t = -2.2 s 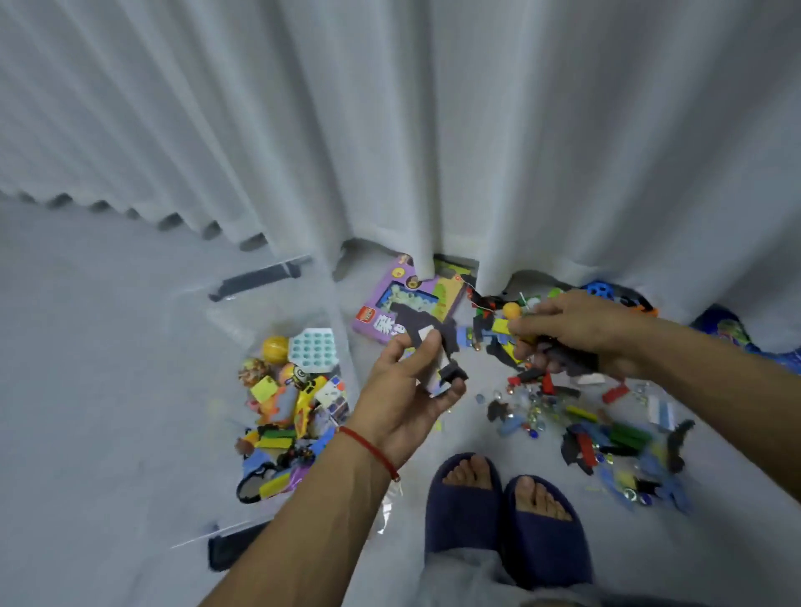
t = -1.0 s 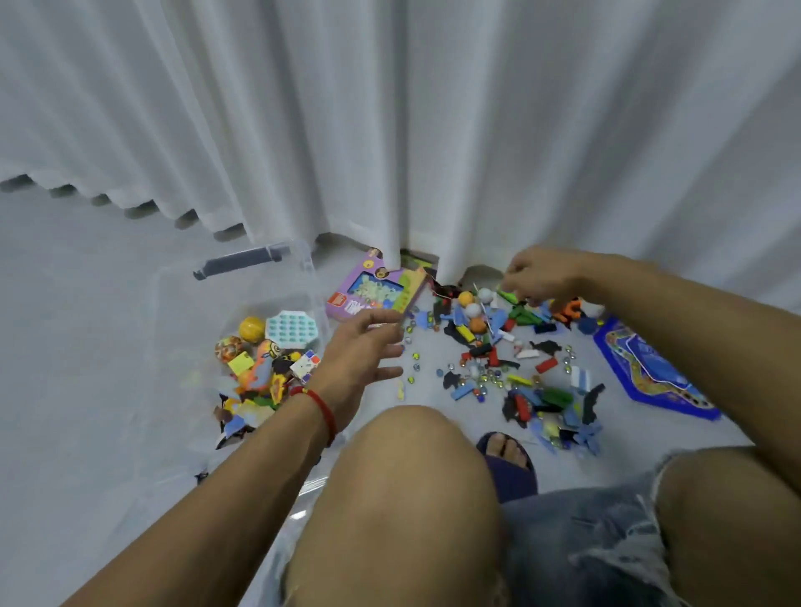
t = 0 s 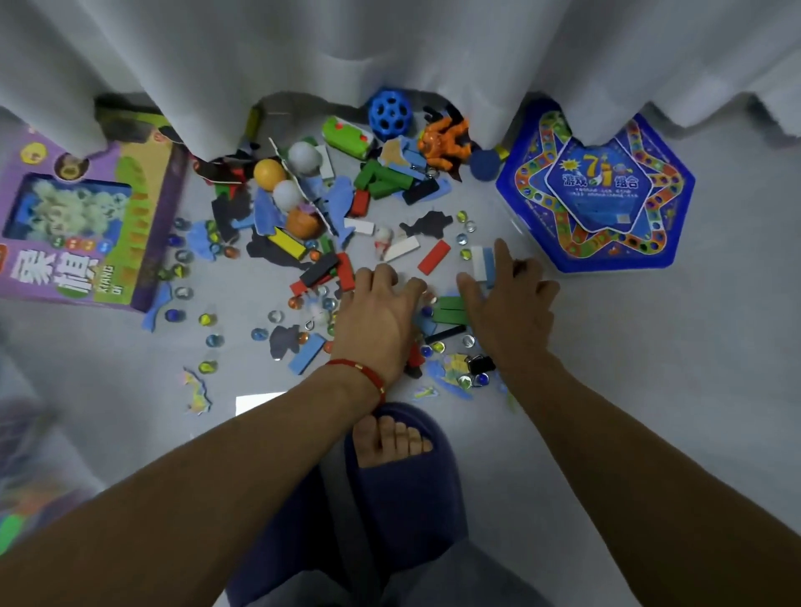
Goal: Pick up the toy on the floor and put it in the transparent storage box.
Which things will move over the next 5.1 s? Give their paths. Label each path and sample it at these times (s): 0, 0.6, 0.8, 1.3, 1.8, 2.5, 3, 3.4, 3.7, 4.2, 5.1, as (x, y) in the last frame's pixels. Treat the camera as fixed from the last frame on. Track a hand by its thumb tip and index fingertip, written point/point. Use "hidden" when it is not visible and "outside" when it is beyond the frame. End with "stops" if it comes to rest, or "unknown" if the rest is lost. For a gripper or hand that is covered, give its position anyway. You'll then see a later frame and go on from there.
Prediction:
yellow block: (401, 298) (408, 290) (394, 273) (416, 294) (392, 322) (348, 375) outside hidden hidden hidden hidden
white and blue blocks: (483, 264) (477, 257) (502, 248) (564, 298) (486, 320) (564, 362) hidden hidden hidden hidden hidden
blue flat animal cutout: hidden hidden hidden (516, 349) (528, 346) (546, 343) hidden hidden hidden hidden hidden
left hand: (404, 318)/(418, 282) (386, 303)/(399, 287) (373, 290)/(383, 265) (430, 295)/(411, 300) (480, 281)/(487, 313) (361, 331)/(369, 347) unknown
right hand: (463, 273)/(508, 242) (484, 265)/(504, 246) (500, 274)/(493, 267) (536, 281)/(543, 308) (461, 317)/(468, 327) (523, 358)/(557, 379) unknown

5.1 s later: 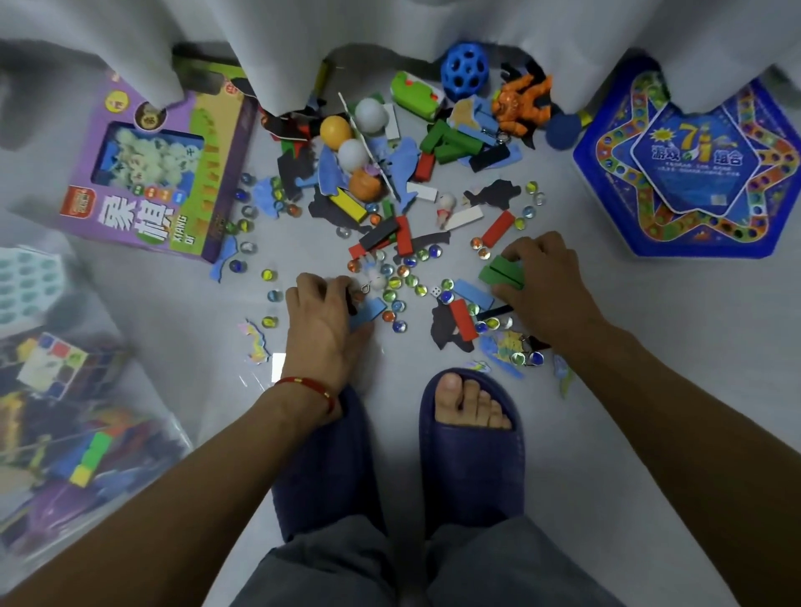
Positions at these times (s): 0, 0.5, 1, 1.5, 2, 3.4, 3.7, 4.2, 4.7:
pair of green blocks: (503, 272) (494, 270) (492, 259) (567, 252) outside hidden hidden hidden hidden
small gray flat cutout: (353, 298) hidden hidden hidden outside hidden hidden hidden hidden
black block: (538, 342) (538, 342) (538, 342) (538, 342) (538, 342) (538, 342) (550, 337) (548, 333) (633, 337)
yellow seahorse cutout: (255, 342) (255, 342) (255, 342) (255, 342) (255, 342) (263, 328) (299, 335) (366, 347) (444, 361)
left hand: (367, 322)/(352, 291) (355, 336)/(356, 304) (376, 310)/(370, 273) (365, 328)/(357, 317) outside (271, 336)/(257, 323) (323, 328)/(310, 288) (427, 349)/(425, 309) (450, 338)/(476, 328)
right hand: (501, 285)/(510, 259) (539, 315)/(526, 291) (529, 265)/(519, 267) (564, 251)/(536, 251) unknown

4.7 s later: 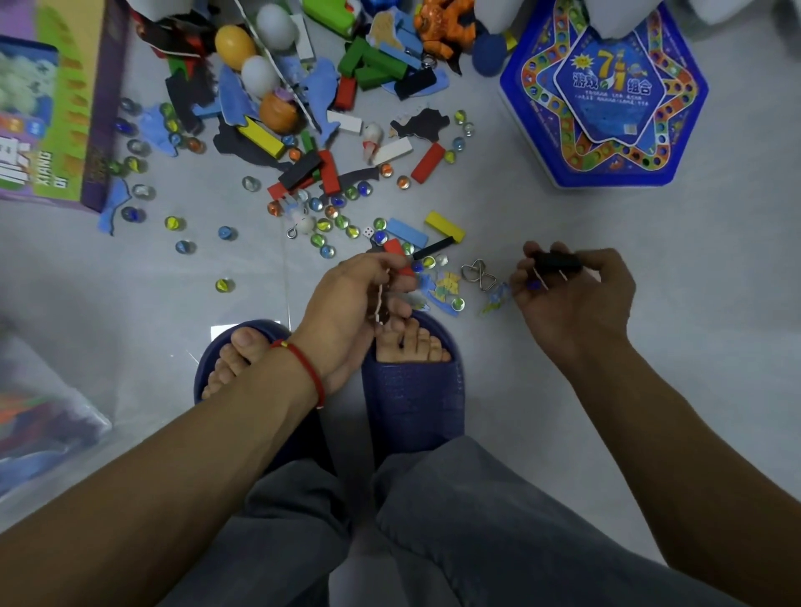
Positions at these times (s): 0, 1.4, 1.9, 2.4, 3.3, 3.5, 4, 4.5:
black block: (557, 262) (504, 277) (220, 366) hidden hidden hidden hidden hidden
yellow block: (444, 227) (444, 227) (444, 227) (444, 227) (444, 227) (436, 234) (444, 221) (507, 304)
thin black block: (433, 248) (433, 248) (433, 248) (433, 248) (433, 248) (430, 246) (438, 230) (519, 300)
yellow seahorse cutout: (380, 300) (381, 306) outside hidden hidden hidden hidden hidden
left hand: (385, 276)/(410, 264) (397, 267)/(416, 280) outside unknown
right hand: (567, 251)/(556, 251) (480, 268)/(492, 292) (185, 318)/(231, 345) unknown

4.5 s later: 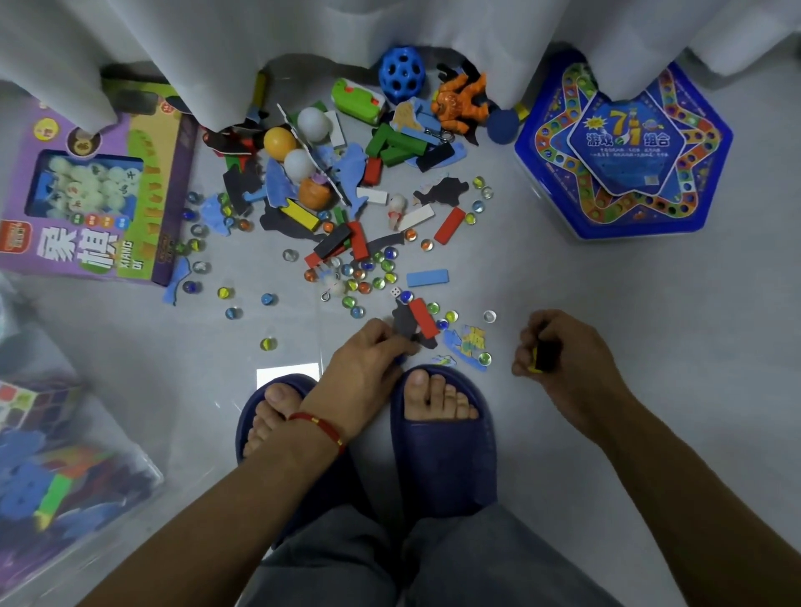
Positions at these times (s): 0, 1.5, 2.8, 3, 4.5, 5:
yellow block: (534, 359) hidden hidden hidden outside outside
blue and yellow fish cutout: (467, 345) (473, 346) (411, 358) (410, 360) hidden hidden
left hand: (401, 372)/(411, 350) (425, 365)/(428, 348) (429, 309)/(428, 335) (429, 308)/(430, 338) unknown
right hand: (537, 336)/(525, 330) (467, 357)/(477, 329) (523, 311)/(534, 302) (500, 308)/(509, 277) unknown

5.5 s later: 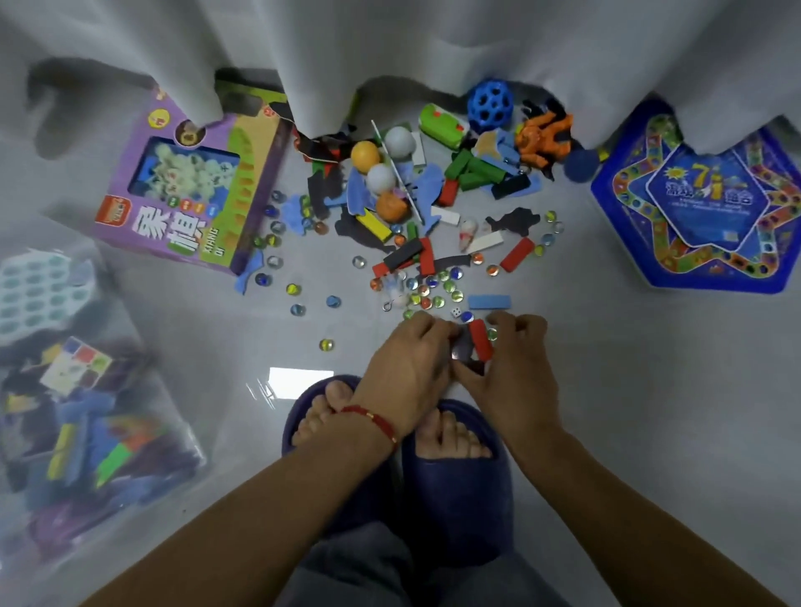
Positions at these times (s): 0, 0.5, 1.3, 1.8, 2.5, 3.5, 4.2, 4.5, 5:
red block: (481, 339) (489, 351) (496, 355) (472, 325) (430, 310) (416, 320) (229, 341) outside hidden
black flat cutout: (463, 348) (494, 365) (521, 370) (630, 372) hidden hidden (402, 366) hidden hidden
left hand: (451, 361)/(456, 325) (460, 378)/(484, 329) (462, 376)/(480, 347) (464, 330)/(469, 322) (424, 319)/(434, 331) (421, 304)/(416, 345) (206, 313)/(238, 362) outside outside
right hand: (450, 362)/(491, 321) (473, 363)/(483, 335) (518, 368)/(517, 354) (604, 350)/(602, 342) (503, 307)/(486, 320) (449, 315)/(461, 308) (352, 318)/(349, 350) unknown

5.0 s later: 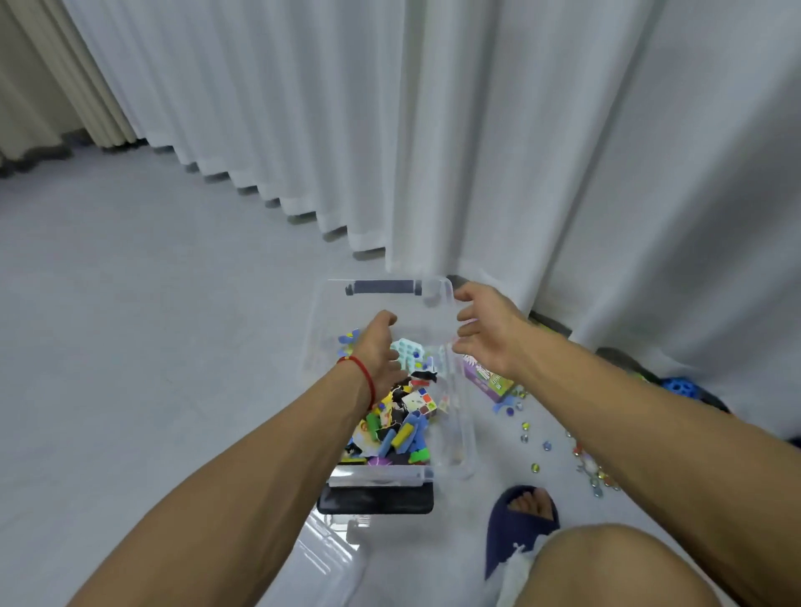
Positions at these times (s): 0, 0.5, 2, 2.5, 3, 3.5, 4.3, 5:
light blue block: (656, 508) (656, 508) (596, 494) (624, 506) (656, 520) hidden hidden (565, 428)
handful of glass marbles: hidden hidden (553, 443) (551, 443) (604, 457) (600, 467) (590, 482) (441, 418)
left hand: (399, 317)/(402, 339) (544, 392)/(553, 400) (556, 449)/(556, 437) (552, 444)/(552, 434) (608, 452)/(621, 451) (606, 462)/(611, 469) (607, 463)/(609, 479) (444, 395)/(460, 399)
right hand: (451, 298)/(451, 311) (687, 434)/(693, 445) (591, 493)/(597, 479) (593, 523)/(591, 491) (657, 487)/(652, 496) (631, 487)/(637, 491) (613, 484)/(624, 475) (534, 402)/(525, 413)

